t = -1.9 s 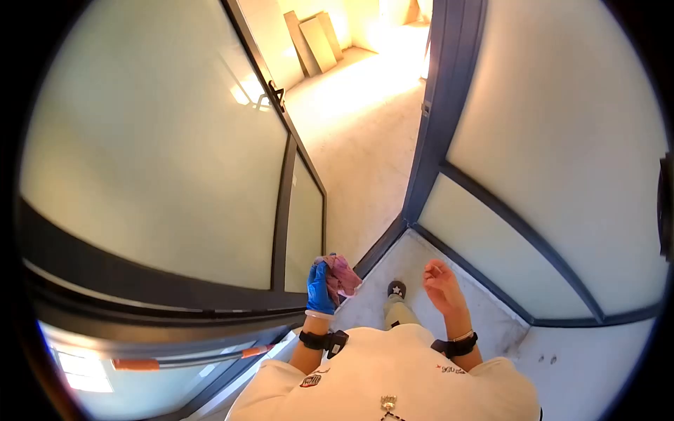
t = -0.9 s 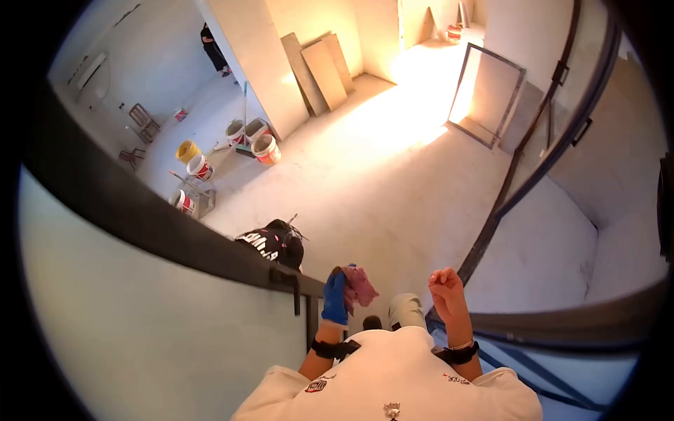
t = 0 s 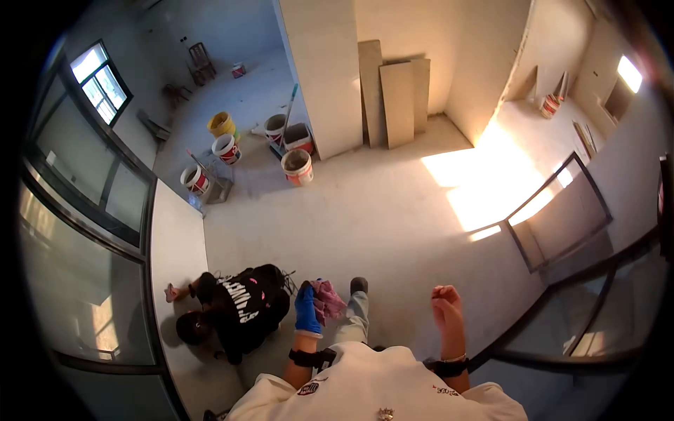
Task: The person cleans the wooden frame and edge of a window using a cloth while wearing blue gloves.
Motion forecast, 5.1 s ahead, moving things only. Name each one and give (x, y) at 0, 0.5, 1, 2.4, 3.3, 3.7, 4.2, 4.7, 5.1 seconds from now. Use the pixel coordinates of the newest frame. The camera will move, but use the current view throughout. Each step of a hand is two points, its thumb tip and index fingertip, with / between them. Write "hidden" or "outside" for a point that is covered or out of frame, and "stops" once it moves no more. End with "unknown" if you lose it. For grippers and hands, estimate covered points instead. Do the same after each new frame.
pink cloth: (327, 300) (343, 174) (390, 114) (550, 67) (598, 108) (603, 116) (629, 139) (628, 151) (630, 153)
left hand: (309, 280)/(315, 278) (329, 158)/(335, 160) (384, 100)/(389, 103) (548, 63)/(550, 66) (598, 105)/(600, 108) (604, 113)/(605, 116) (630, 136)/(630, 139) (630, 149)/(630, 152) (632, 150)/(632, 153)
right hand: (435, 296)/(443, 289) (436, 184)/(438, 175) (465, 110)/(472, 90) (571, 82)/(570, 76) (620, 126)/(620, 122) (631, 138)/(630, 134) (639, 145)/(641, 145) (636, 151)/(641, 153) (637, 159)/(641, 159)

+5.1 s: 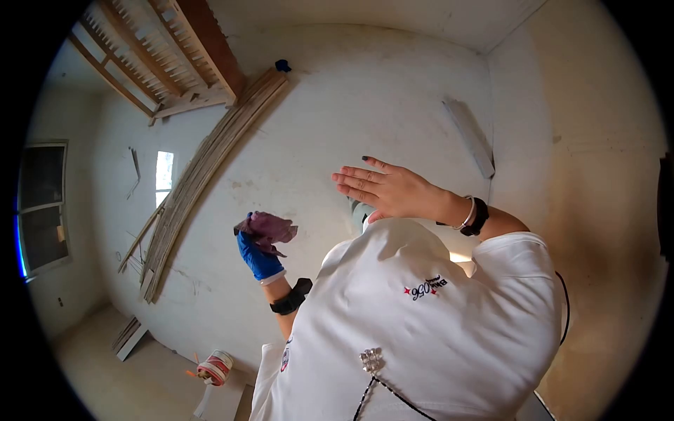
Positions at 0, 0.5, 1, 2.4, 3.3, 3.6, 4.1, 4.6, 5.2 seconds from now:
pink cloth: (270, 229) (248, 225) (320, 264) outside hidden hidden hidden hidden hidden
blue rubber glove: (282, 66) (282, 66) (282, 66) outside hidden hidden hidden hidden hidden
left hand: (241, 227)/(249, 217) (224, 224)/(227, 216) (290, 262)/(299, 248) outside unknown
right hand: (373, 217)/(340, 183) (355, 202)/(347, 173) (424, 274)/(427, 276) outside unknown

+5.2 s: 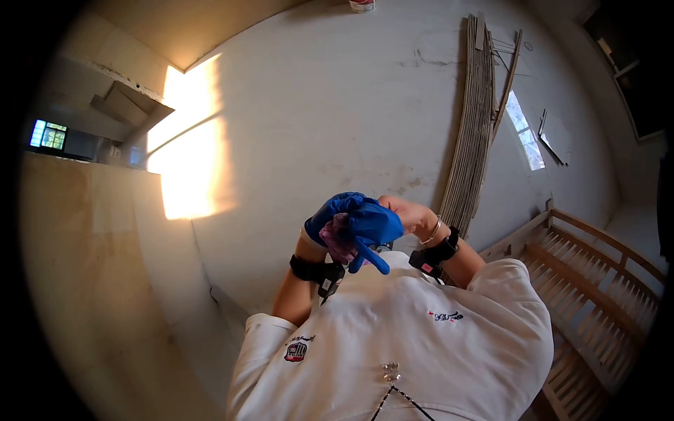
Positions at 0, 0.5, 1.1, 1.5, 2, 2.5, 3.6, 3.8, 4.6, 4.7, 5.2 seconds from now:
pink cloth: (337, 238) (225, 186) (195, 124) (168, 86) (137, 95) (127, 101) (96, 116) (92, 118) (80, 117) (80, 119) (79, 135)
blue rubber glove: (373, 226) (241, 161) (192, 102) (176, 72) (134, 88) (122, 95) (92, 111) (89, 107) (79, 114) (79, 115) (76, 140)
left hand: (350, 218)/(360, 211) (214, 155)/(219, 140) (187, 106)/(184, 102) (165, 76)/(166, 76) (130, 95)/(132, 95) (121, 100)/(122, 100) (98, 108)/(98, 109) (97, 107)/(97, 109) (77, 121)/(76, 124) (76, 122)/(76, 125) (74, 144)/(74, 144)
right hand: (381, 220)/(363, 222) (249, 155)/(245, 155) (207, 109)/(189, 105) (185, 69)/(182, 70) (139, 83)/(137, 85) (125, 92)/(122, 93) (88, 109)/(88, 113) (84, 107)/(83, 110) (77, 114)/(76, 120) (77, 115)/(76, 121) (73, 125)/(72, 132)

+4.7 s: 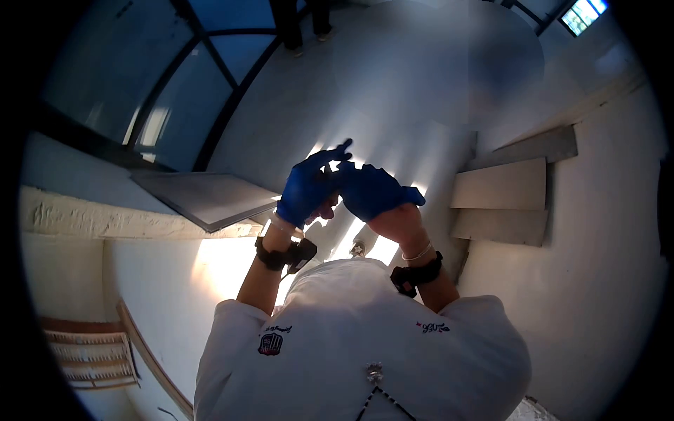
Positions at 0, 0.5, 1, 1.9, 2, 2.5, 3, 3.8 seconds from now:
pink cloth: (326, 207) (231, 204) (187, 238) (170, 257) (176, 250) (172, 231) (192, 223) (228, 209)
blue rubber glove: (373, 191) (237, 174) (179, 212) (170, 228) (175, 225) (202, 212) (199, 203) (254, 206)
left hand: (343, 171)/(346, 157) (214, 172)/(215, 170) (163, 212)/(166, 208) (156, 229)/(162, 223) (165, 221)/(168, 218) (206, 224)/(198, 208) (210, 207)/(200, 197) (253, 209)/(256, 196)
right hand: (391, 177)/(363, 165) (340, 151)/(294, 145) (224, 189)/(221, 172) (172, 223)/(158, 212) (174, 223)/(163, 211) (207, 204)/(204, 196) (203, 209)/(200, 200) (253, 196)/(249, 186)

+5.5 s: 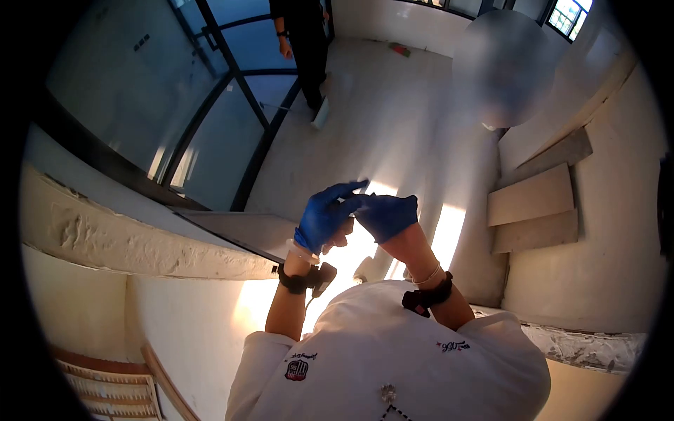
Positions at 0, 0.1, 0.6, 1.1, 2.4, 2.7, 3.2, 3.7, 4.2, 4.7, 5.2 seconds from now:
pink cloth: (340, 235) (339, 232) (343, 233) (345, 228) (378, 269) (375, 272) (319, 257) (338, 259) (289, 231) (359, 256) (347, 232)
blue rubber glove: (385, 215) (386, 214) (387, 213) (415, 199) (380, 199) (367, 202) (385, 231) (386, 237) (391, 238) (391, 237) (385, 221)
left hand: (357, 199)/(357, 195) (350, 194)/(353, 199) (348, 194)/(352, 186) (351, 194)/(350, 190) (397, 239)/(401, 238) (392, 239)/(397, 237) (330, 219)/(332, 201) (341, 223)/(348, 212) (277, 203)/(280, 198) (376, 227)/(385, 213) (350, 198)/(353, 194)
right hand: (366, 216)/(363, 205) (367, 213)/(361, 200) (365, 220)/(358, 195) (433, 184)/(406, 163) (372, 204)/(361, 178) (368, 187)/(345, 180) (408, 182)/(357, 210) (406, 211)/(336, 219) (430, 208)/(345, 205) (375, 215)/(347, 203) (360, 208)/(350, 195)

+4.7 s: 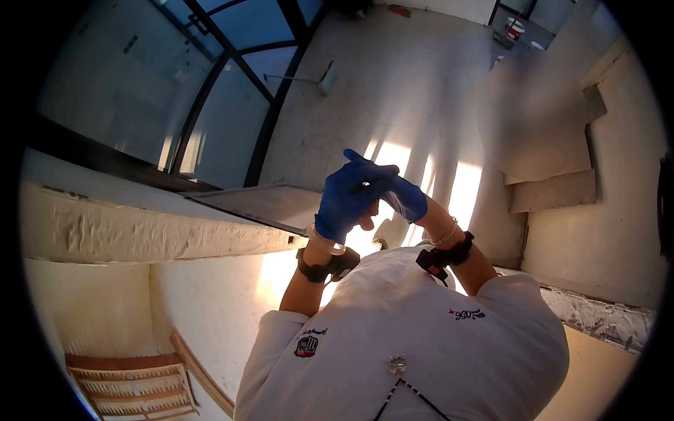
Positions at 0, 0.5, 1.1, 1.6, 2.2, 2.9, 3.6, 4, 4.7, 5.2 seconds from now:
pink cloth: (368, 217) (355, 193) (376, 70) (382, 29) outside outside outside outside outside outside
blue rubber glove: (400, 194) (394, 178) (387, 83) (372, 13) outside hidden hidden hidden hidden hidden
left hand: (384, 184)/(392, 169) (354, 157)/(357, 152) (403, 113)/(391, 107) (388, 18)/(389, 22) outside outside outside outside outside outside
right hand: (382, 172)/(351, 161) (367, 167)/(357, 155) (381, 67)/(373, 61) (367, 7)/(357, 11) outside outside outside outside outside outside

